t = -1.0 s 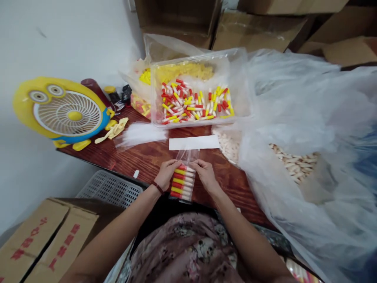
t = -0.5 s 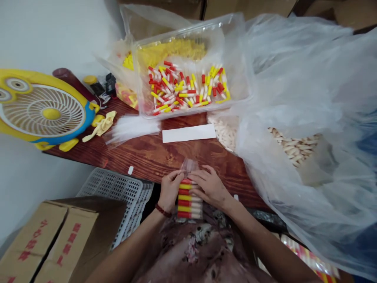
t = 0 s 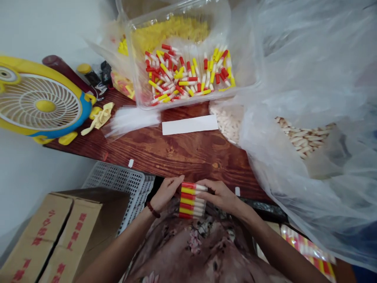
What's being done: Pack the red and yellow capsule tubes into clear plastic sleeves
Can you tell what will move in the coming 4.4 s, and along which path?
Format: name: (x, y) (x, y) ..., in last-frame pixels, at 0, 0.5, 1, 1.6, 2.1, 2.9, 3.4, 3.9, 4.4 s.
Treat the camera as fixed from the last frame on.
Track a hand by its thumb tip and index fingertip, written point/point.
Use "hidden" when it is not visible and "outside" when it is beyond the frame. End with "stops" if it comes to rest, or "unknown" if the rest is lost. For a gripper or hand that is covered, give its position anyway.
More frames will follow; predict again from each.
clear sleeve filled with red and yellow tubes: (192, 200) (204, 186) (234, 157) (223, 155) (225, 157) stops
empty clear plastic sleeve: hidden hidden hidden hidden hidden (146, 146) (151, 150) (151, 153) (153, 158)
white card strip: (190, 125) (190, 125) (190, 125) (190, 125) (190, 125) (192, 125) (199, 130) (199, 132) (197, 146)
left hand: (185, 176)/(186, 187) (196, 181)/(194, 175) (228, 157)/(223, 148) (134, 122)/(131, 120) (126, 115)/(122, 111) (143, 139)/(143, 144) (147, 141)/(143, 149) (147, 144)/(146, 152) (157, 150)/(157, 154)
right hand: (198, 192)/(193, 188) (206, 170)/(205, 170) (235, 158)/(232, 152) (219, 151)/(215, 146) (200, 125)/(201, 115) (205, 120)/(207, 124) (214, 123)/(215, 127) (212, 125)/(214, 129) (205, 133)/(206, 138)

